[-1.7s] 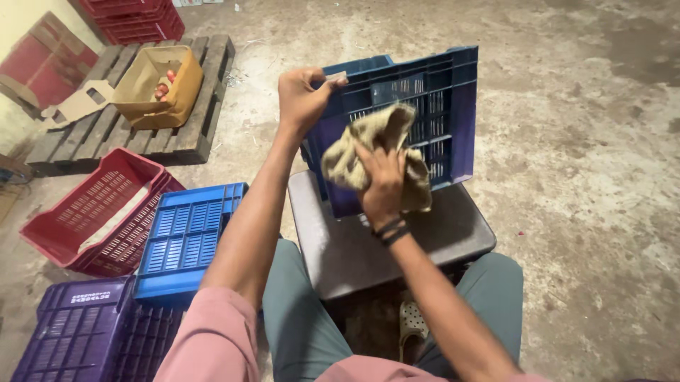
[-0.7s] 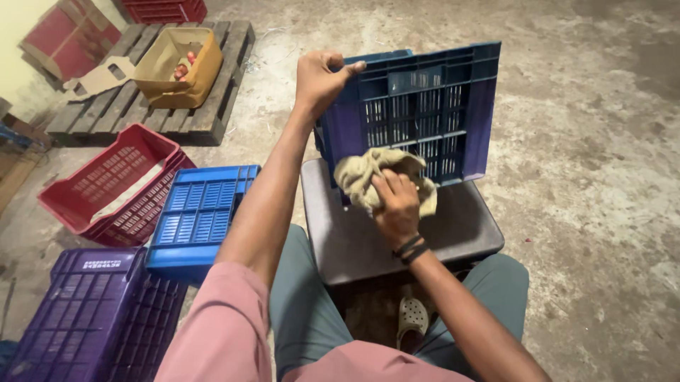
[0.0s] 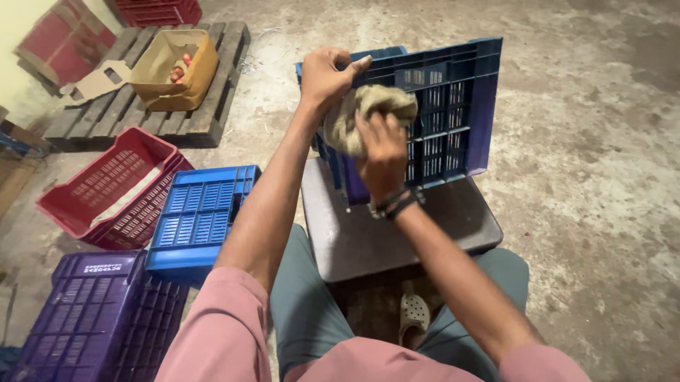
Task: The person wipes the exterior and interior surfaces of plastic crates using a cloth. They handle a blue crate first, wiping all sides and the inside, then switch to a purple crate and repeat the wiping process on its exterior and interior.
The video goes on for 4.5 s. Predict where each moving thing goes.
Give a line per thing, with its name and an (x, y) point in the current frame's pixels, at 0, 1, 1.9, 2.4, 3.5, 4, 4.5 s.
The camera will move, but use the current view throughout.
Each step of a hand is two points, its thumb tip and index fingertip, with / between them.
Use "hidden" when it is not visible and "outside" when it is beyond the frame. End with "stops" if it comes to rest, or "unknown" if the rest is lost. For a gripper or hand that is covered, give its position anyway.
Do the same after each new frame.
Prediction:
dark blue and purple plastic crate: (416, 117) (413, 110) (403, 115) (396, 125) (383, 128) (381, 122) (393, 121)
beige wiping cloth: (367, 115) (376, 186) (367, 190) (414, 75) (456, 44) (440, 162) (394, 115)
left hand: (368, 59)/(341, 78) (370, 66)/(339, 81) (353, 66)/(323, 84) (353, 62)/(317, 84) (323, 57)/(292, 81) (326, 59)/(294, 81) (334, 44)/(313, 78)
right hand: (365, 136)/(361, 114) (373, 199)/(370, 192) (367, 203)/(364, 200) (411, 80)/(437, 53) (474, 42)/(484, 19) (465, 168)/(459, 151) (380, 148)/(372, 123)

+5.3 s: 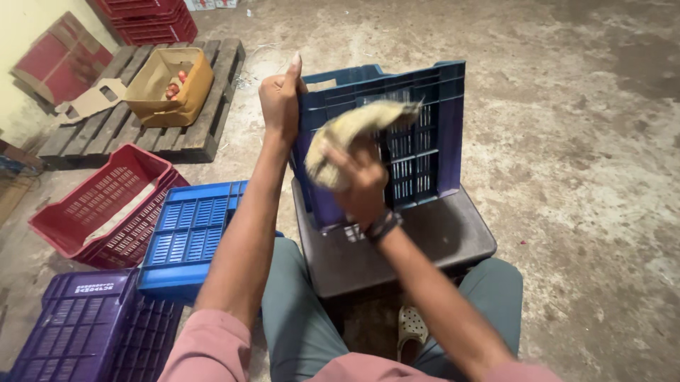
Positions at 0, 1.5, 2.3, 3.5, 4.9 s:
dark blue and purple plastic crate: (382, 140) (383, 144) (382, 138) (374, 134) (362, 145)
beige wiping cloth: (353, 136) (374, 114) (354, 131) (375, 210) (435, 87)
left hand: (299, 57)/(300, 98) (332, 78)/(303, 109) (328, 80)/(302, 110) (317, 81)/(287, 109) (302, 80)/(277, 105)
right hand: (317, 168)/(323, 143) (357, 127)/(357, 102) (339, 153)/(330, 130) (360, 229)/(354, 214) (445, 94)/(443, 65)

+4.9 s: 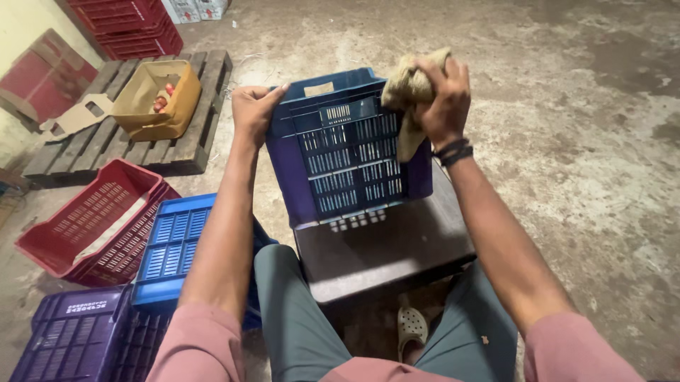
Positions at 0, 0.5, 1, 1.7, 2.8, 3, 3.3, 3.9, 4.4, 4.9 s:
dark blue and purple plastic crate: (346, 146) (348, 144) (347, 145) (352, 141) (356, 136) (356, 140) (354, 132) (350, 143) (343, 148) (339, 153)
beige wiping cloth: (412, 87) (416, 173) (430, 87) (412, 135) (390, 158) (382, 204) (409, 184) (450, 184) (459, 252) (424, 229)
left hand: (284, 87)/(261, 112) (284, 88)/(268, 114) (284, 89)/(265, 115) (308, 90)/(286, 118) (356, 114)/(341, 145) (349, 123)/(332, 152) (366, 134)/(348, 162) (436, 189)/(430, 196) (383, 168)/(383, 156) (245, 146)/(213, 125)
right hand: (422, 93)/(419, 66) (405, 184)/(416, 163) (427, 91)/(435, 73) (398, 154)/(419, 133) (378, 162)/(384, 150) (372, 217)/(380, 202) (414, 182)/(424, 169) (445, 177)/(445, 171) (458, 255)/(468, 250) (406, 216)/(449, 197)

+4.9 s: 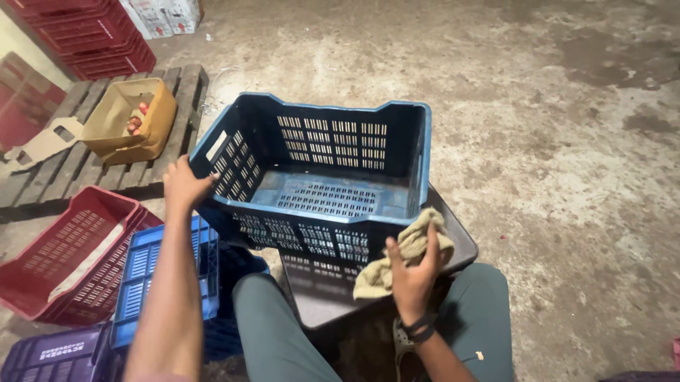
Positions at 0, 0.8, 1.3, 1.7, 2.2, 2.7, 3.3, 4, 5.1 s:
dark blue and purple plastic crate: (317, 175) (334, 174) (348, 176) (348, 173) (327, 186) (324, 178) (330, 181) (331, 181) (333, 176)
beige wiping cloth: (406, 257) (409, 223) (442, 228) (414, 199) (425, 165) (415, 170) (415, 239) (414, 203) (400, 234)
left hand: (217, 175)/(181, 154) (280, 227)/(271, 208) (396, 143)/(361, 145) (375, 158)/(356, 142) (371, 123)/(335, 138) (368, 124)/(333, 135) (373, 118)/(341, 131) (372, 126)/(347, 136) (378, 125)/(342, 140)
right hand: (387, 243)/(429, 222) (416, 207)/(436, 196) (411, 253)/(446, 229) (396, 206)/(428, 184) (390, 191)/(395, 161) (402, 167)/(415, 148) (408, 259)/(405, 235) (397, 221)/(398, 199) (387, 262)/(372, 239)

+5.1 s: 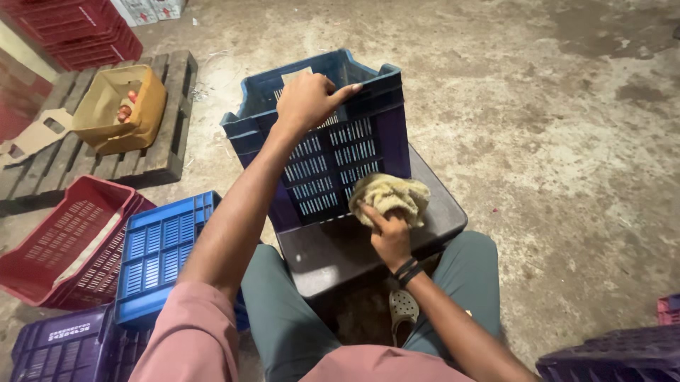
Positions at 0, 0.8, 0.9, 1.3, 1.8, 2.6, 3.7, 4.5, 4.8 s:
dark blue and purple plastic crate: (321, 140) (323, 137) (325, 135) (323, 146) (331, 147) (334, 141) (335, 138) (334, 128) (335, 126)
beige wiping cloth: (389, 198) (387, 183) (390, 198) (379, 149) (374, 209) (349, 217) (370, 126) (328, 179) (323, 150)
left hand: (361, 88)/(328, 107) (365, 95)/(328, 112) (368, 93)/(332, 109) (361, 94)/(332, 110) (360, 92)/(340, 107) (361, 94)/(345, 106) (285, 121)/(278, 125) (285, 89)/(271, 100) (285, 88)/(271, 100)
right hand: (378, 226)/(362, 204) (366, 212)/(356, 189) (374, 228)/(362, 204) (369, 164)/(378, 137) (367, 229)/(360, 206) (335, 244)/(324, 230) (337, 132)/(353, 99) (321, 198)/(295, 178) (301, 180)/(284, 157)

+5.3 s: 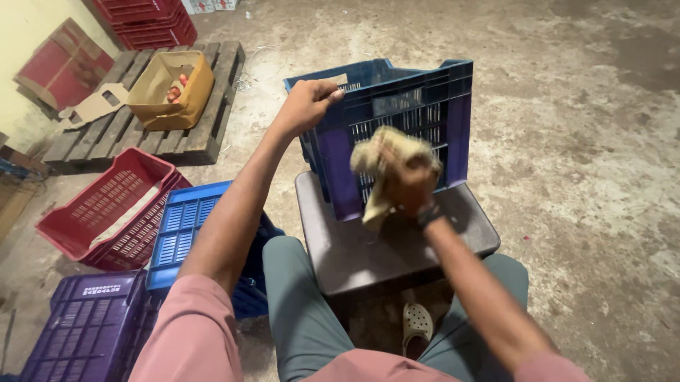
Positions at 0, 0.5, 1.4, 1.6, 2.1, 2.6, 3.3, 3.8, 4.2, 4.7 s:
dark blue and purple plastic crate: (385, 134) (385, 132) (381, 130) (382, 129) (374, 133) (369, 134) (372, 137) (372, 133) (372, 132) (368, 140)
beige wiping cloth: (391, 167) (392, 177) (427, 168) (417, 181) (415, 171) (441, 182) (405, 168) (408, 140) (381, 199) (433, 92)
left hand: (343, 93)/(332, 97) (337, 101)/(320, 108) (339, 107)/(324, 113) (342, 111)/(328, 115) (333, 122)/(324, 123) (324, 121)/(311, 128) (331, 121)/(315, 126) (331, 133)/(311, 137) (331, 134)/(315, 137) (332, 103)/(316, 113)
right hand: (386, 164)/(382, 147) (382, 188)/(380, 170) (427, 191)/(430, 161) (413, 208)/(419, 176) (426, 175)/(419, 162) (440, 210)/(450, 181) (384, 195)/(396, 176) (406, 148)/(418, 124) (372, 221)/(372, 212) (444, 88)/(455, 70)

